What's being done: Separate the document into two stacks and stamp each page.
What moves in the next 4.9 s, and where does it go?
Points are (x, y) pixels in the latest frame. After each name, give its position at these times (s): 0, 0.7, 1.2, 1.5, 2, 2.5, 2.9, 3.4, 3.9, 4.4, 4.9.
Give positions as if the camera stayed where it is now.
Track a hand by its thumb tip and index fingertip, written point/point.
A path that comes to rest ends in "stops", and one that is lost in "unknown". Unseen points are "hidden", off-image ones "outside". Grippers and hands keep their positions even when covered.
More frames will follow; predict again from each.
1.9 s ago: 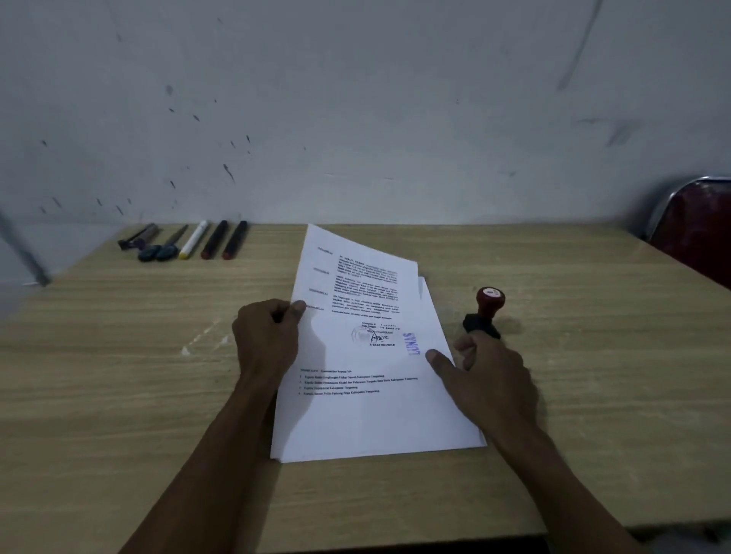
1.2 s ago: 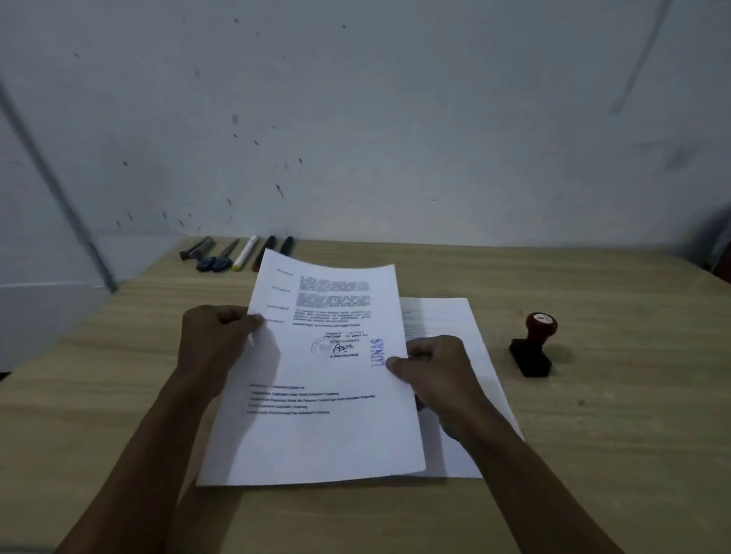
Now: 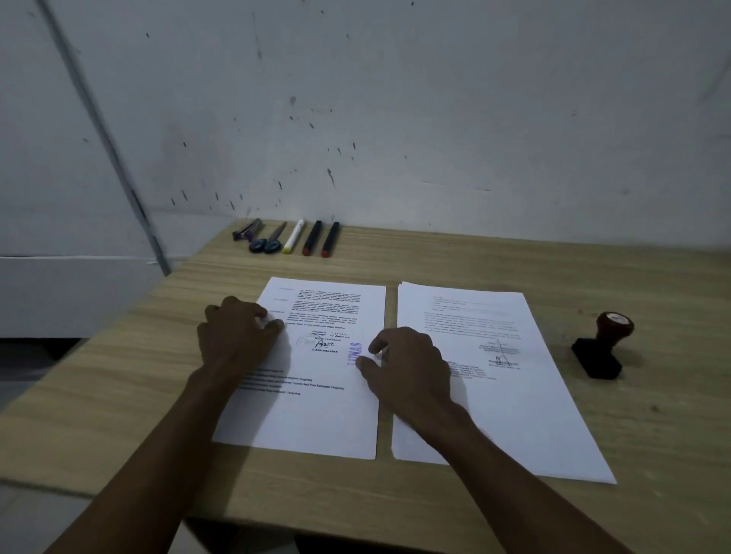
red-handled rubber stamp: (604, 344) (604, 344) (607, 338) (605, 327) (535, 337) (524, 343) (525, 340) (524, 340) (529, 345) (646, 339) (610, 341)
signed sheet with round seal and short list: (311, 363) (294, 360) stops
left hand: (283, 318)/(268, 315) (438, 331)/(422, 317) (458, 334)/(449, 327) (462, 333)/(456, 325) (493, 361)/(480, 356) (491, 360)/(480, 350) (490, 359)/(479, 346) (488, 360)/(477, 348) (487, 360)/(478, 349) (473, 333)/(461, 324) (468, 333)/(457, 324)
right hand: (358, 350)/(372, 342) (550, 361)/(569, 358) (585, 327)/(613, 322) (593, 310)/(617, 307) (533, 322)/(539, 319) (523, 330)/(530, 328) (521, 332)/(532, 331) (519, 334)/(531, 330) (524, 332)/(531, 330) (635, 318)/(652, 313) (591, 326)/(608, 316)

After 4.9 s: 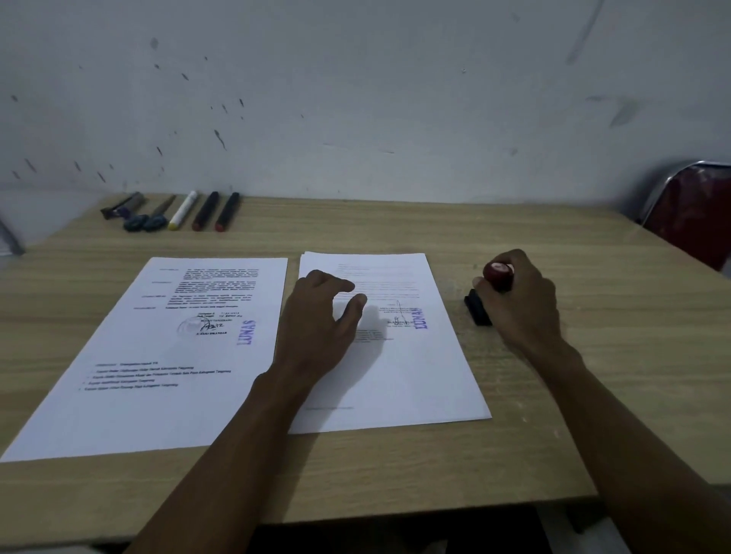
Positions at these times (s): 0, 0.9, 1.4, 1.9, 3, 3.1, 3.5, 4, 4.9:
signed letter sheet with faint text: (377, 336) (377, 336) (377, 336) (377, 337) (371, 337) (372, 333) (352, 310) (243, 302) (188, 348)
left hand: (360, 296)/(352, 289) (356, 298)/(348, 289) (333, 306)/(298, 312) (314, 303)/(299, 298) (310, 298)/(301, 300) (310, 296)/(304, 304) (292, 276)/(289, 283) (165, 276)/(161, 282) (118, 317)/(102, 317)
right hand: (475, 277)/(489, 267) (461, 306)/(487, 275) (462, 321)/(501, 307) (434, 338)/(461, 327) (429, 324)/(456, 318) (432, 326)/(456, 320) (425, 319)/(452, 311) (340, 311)/(340, 323) (266, 342)/(285, 329)

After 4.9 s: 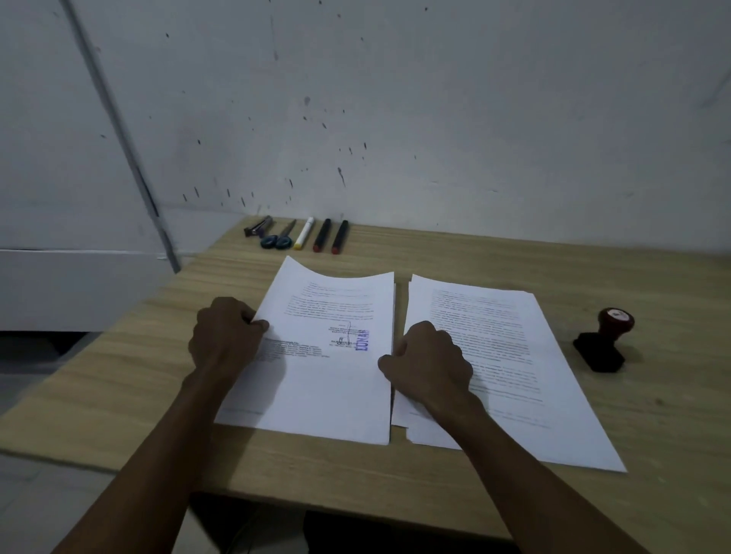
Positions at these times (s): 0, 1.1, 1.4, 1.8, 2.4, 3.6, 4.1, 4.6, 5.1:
red-handled rubber stamp: (605, 338) (605, 338) (605, 338) (609, 325) (561, 354) (560, 359) (558, 358) (568, 354) (629, 339)
left hand: (266, 318)/(254, 317) (451, 342)/(429, 310) (491, 364)/(464, 328) (501, 361)/(464, 324) (541, 402)/(505, 335) (539, 400)/(505, 336) (540, 399)/(504, 336) (541, 402)/(504, 336) (539, 361)/(497, 309)
right hand: (388, 357)/(402, 347) (590, 344)/(659, 320) (584, 332)/(631, 295) (600, 315)/(613, 305) (555, 341)/(555, 322) (554, 352)/(556, 328) (551, 352)/(555, 327) (561, 341)/(565, 313) (618, 327)/(646, 316)

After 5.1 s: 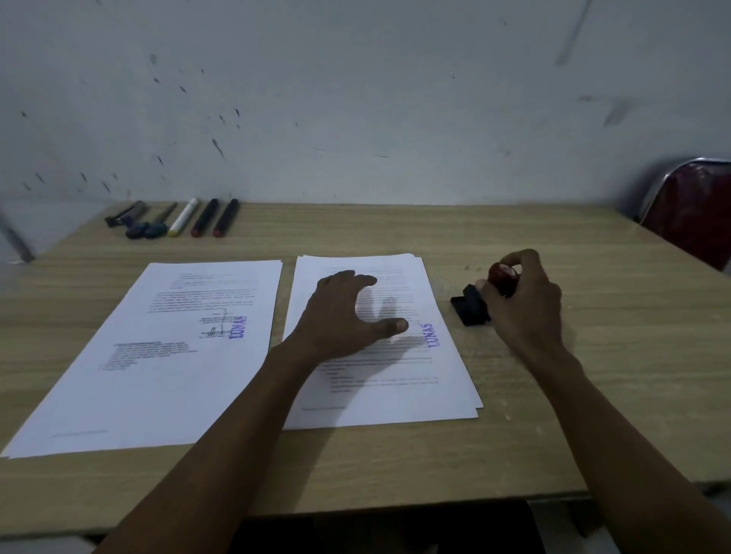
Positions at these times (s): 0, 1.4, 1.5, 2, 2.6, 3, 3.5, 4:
red-handled rubber stamp: (490, 290) (473, 289) stops
sheet with dense paragraphs: (371, 336) (372, 335) (369, 332) (339, 314) (194, 326) (181, 349) (183, 349) (170, 348)
left hand: (405, 324)/(374, 277) (309, 298)/(291, 294) (306, 296)/(288, 295) (279, 268)/(280, 277) (127, 286)/(123, 293) (120, 301)/(111, 300) (124, 306)/(101, 293) (263, 283)/(257, 275)
right hand: (478, 281)/(500, 268) (431, 327)/(457, 314) (432, 327)/(456, 315) (430, 311)/(443, 305) (291, 331)/(287, 347) (250, 340)/(266, 339) (254, 338)/(270, 335) (373, 309)/(383, 297)

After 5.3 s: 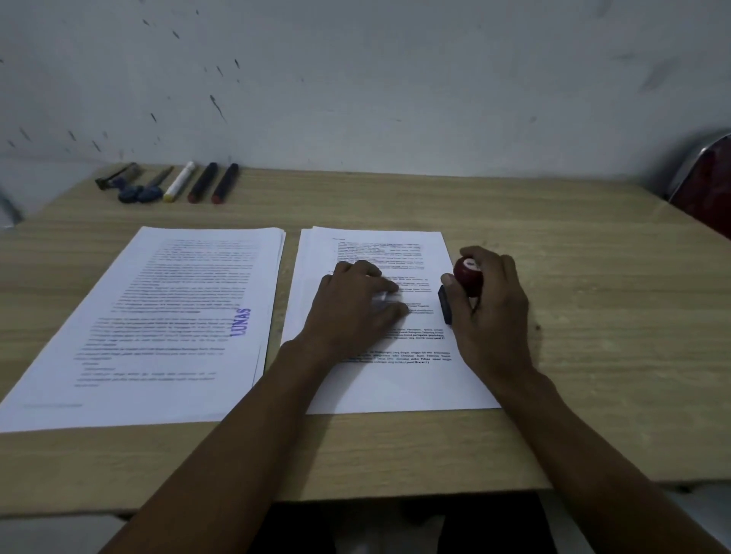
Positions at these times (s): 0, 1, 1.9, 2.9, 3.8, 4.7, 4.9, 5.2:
red-handled rubber stamp: (459, 287) (452, 290) (479, 278) (493, 265) stops
sheet with bold text sections: (386, 315) (386, 315) (386, 315) (386, 315) (385, 315) (273, 266) (206, 296) (159, 309)
left hand: (407, 303)/(397, 286) (405, 304)/(395, 286) (408, 305)/(399, 287) (402, 305)/(396, 286) (346, 292)/(298, 281) (201, 241)/(203, 257) (141, 255)/(132, 265) (102, 264)/(95, 265)
right hand: (450, 278)/(463, 254) (440, 287)/(447, 264) (469, 262)/(485, 242) (479, 255)/(506, 239) (443, 313)/(470, 306) (373, 298)/(362, 294) (304, 313)/(296, 295) (236, 331)/(259, 282)

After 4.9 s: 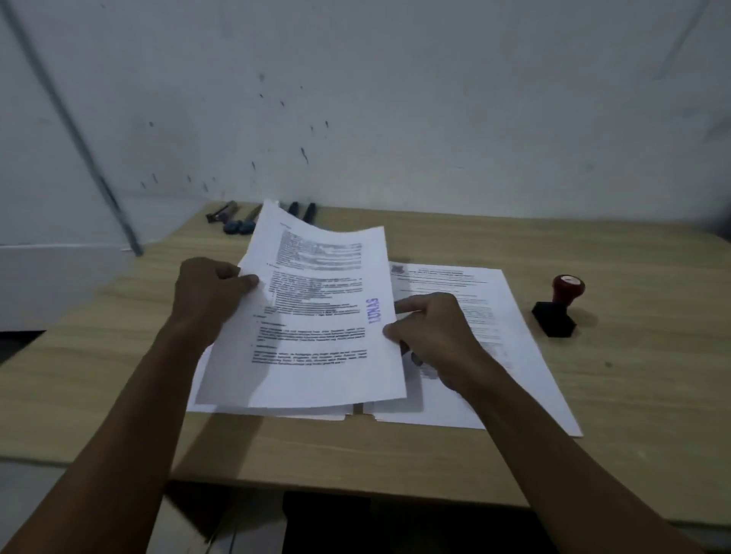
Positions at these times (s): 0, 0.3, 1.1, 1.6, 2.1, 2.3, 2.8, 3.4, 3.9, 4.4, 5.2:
red-handled rubber stamp: (560, 305) (560, 305) (560, 305) (560, 305) (557, 296) (554, 299) (524, 317) (520, 320) (522, 320) (526, 319) (561, 302)
sheet with bold text sections: (311, 313) (268, 321) (272, 333) stops
left hand: (257, 277)/(250, 285) (223, 282)/(216, 283) (266, 278)/(254, 270) (447, 315)/(438, 304) (486, 323)/(478, 309) (489, 330)/(481, 314) stops
right hand: (389, 333)/(382, 317) (328, 345)/(346, 304) (364, 324)/(372, 304) (541, 319)/(576, 308) (537, 299)/(552, 276) (545, 292)/(560, 270) (509, 313)/(524, 284) (507, 316)/(523, 285) (517, 307)/(521, 287) (522, 300)/(528, 282) (551, 287)/(571, 278)

